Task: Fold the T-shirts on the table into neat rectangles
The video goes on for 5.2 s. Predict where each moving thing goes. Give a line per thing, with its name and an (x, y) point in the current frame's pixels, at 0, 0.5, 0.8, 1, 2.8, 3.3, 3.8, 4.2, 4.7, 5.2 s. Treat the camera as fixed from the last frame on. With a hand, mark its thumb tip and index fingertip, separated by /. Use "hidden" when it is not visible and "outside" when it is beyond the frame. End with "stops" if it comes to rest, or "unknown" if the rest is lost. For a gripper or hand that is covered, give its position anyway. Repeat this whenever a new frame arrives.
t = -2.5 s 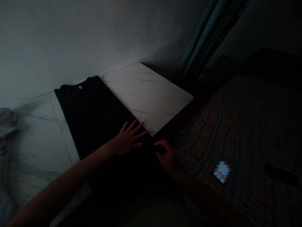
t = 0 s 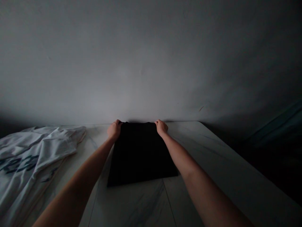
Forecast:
black T-shirt: (141, 154) (140, 154) (140, 154) (140, 155) (147, 221) outside (144, 207) (141, 165) (140, 161) (142, 167)
left hand: (122, 123)/(121, 123) (131, 126)/(130, 119) (135, 134)/(134, 126) (138, 139)/(135, 131) (113, 179)/(109, 177) (136, 190)/(141, 168) (131, 183)/(133, 167) (132, 142)/(134, 134) (124, 134)/(126, 126) (120, 148)/(114, 142)
right hand: (156, 122)/(155, 123) (146, 125)/(148, 121) (146, 129)/(148, 123) (144, 131)/(148, 126) (170, 173)/(180, 183) (147, 191)/(148, 169) (156, 175)/(160, 159) (145, 138)/(147, 130) (151, 130)/(152, 124) (162, 152)/(165, 153)

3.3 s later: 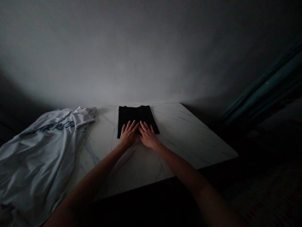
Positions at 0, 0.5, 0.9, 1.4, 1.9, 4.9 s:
black T-shirt: (137, 120) (136, 122) (136, 127) (136, 130) (136, 126) (176, 116)
white T-shirt with dark lettering: (42, 153) (42, 153) (42, 153) (42, 153) (42, 153) (33, 160)
left hand: (134, 134)/(136, 126) (131, 133)/(132, 127) (130, 117)/(131, 112) (124, 113)/(125, 108) (122, 120)/(117, 117) (77, 128)/(79, 124)
right hand: (140, 134)/(140, 126) (145, 129)/(148, 124) (139, 113)/(140, 109) (143, 109)/(144, 106) (150, 121)/(152, 122) (150, 114)/(150, 113)

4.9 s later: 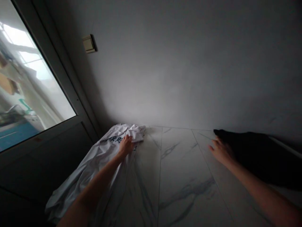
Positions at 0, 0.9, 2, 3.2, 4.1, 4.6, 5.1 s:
white T-shirt with dark lettering: (104, 164) (146, 197) (143, 175) (187, 120) (189, 153) (189, 157) (187, 162)
left hand: (132, 144)/(133, 140) (182, 177)/(186, 178) (150, 122)/(149, 121) (164, 80)/(159, 85) (192, 141)/(186, 138) (187, 142)/(182, 141) (185, 140)/(184, 144)
right hand: (212, 145)/(210, 143) (189, 187)/(187, 183) (204, 148)/(212, 154) (298, 65)/(292, 71) (199, 139)/(198, 139) (195, 147)/(197, 146) (190, 146)/(189, 145)

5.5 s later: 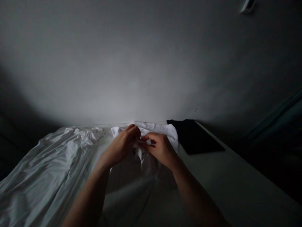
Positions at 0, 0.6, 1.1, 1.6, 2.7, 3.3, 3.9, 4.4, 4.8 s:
white T-shirt with dark lettering: (146, 154) (140, 151) (149, 150) (148, 152) (148, 129) outside (138, 175) (139, 169) (139, 170)
left hand: (134, 136)/(138, 140) (157, 148)/(155, 138) (138, 138)/(141, 137) (143, 137)/(145, 135) (103, 86)/(100, 94) (87, 107)/(91, 115) (120, 128)/(119, 129) (123, 123)/(123, 123) (117, 125)/(117, 126)
right hand: (139, 142)/(140, 143) (151, 128)/(152, 130) (155, 137)/(153, 139) (146, 142)/(146, 139) (211, 107)/(213, 111) (212, 124)/(204, 123) (159, 127)/(159, 127) (160, 123)/(159, 123) (159, 123)/(158, 123)

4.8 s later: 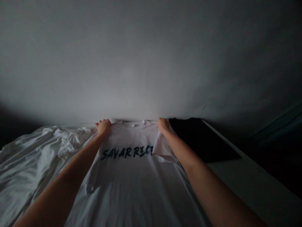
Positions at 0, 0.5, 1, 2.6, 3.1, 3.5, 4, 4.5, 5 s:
white T-shirt with dark lettering: (134, 180) (135, 177) (133, 193) (156, 213) (152, 218) (142, 217) (137, 216) (137, 210) (135, 209)
left hand: (110, 124)/(111, 125) (125, 127)/(123, 124) (123, 139)/(121, 131) (187, 135)/(184, 135) (174, 160)/(175, 155) outside outside outside/(103, 219) outside/(94, 208)
right hand: (160, 122)/(159, 122) (148, 127)/(148, 125) (145, 136)/(146, 131) outside outside outside outside (182, 220)/(178, 193) (175, 192)/(174, 172)

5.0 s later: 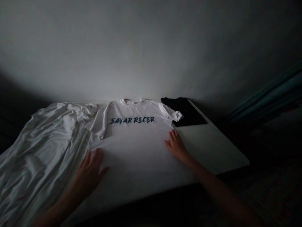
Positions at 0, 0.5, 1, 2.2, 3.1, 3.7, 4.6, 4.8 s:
white T-shirt with dark lettering: (134, 148) (135, 144) (135, 138) (136, 148) (134, 147) (138, 144) (134, 141) (132, 143)
left hand: (112, 163)/(110, 148) (126, 117)/(122, 111) (116, 107)/(116, 104) (129, 158)/(126, 146) (104, 179)/(102, 160) (124, 113)/(123, 107) (87, 130)/(91, 124) (86, 132)/(92, 124)
right hand: (160, 141)/(160, 131) (145, 115)/(145, 110) (149, 105)/(150, 101) (146, 150)/(149, 140) (166, 156)/(164, 143) (145, 110)/(143, 105) (109, 117)/(107, 114) (108, 118)/(108, 113)

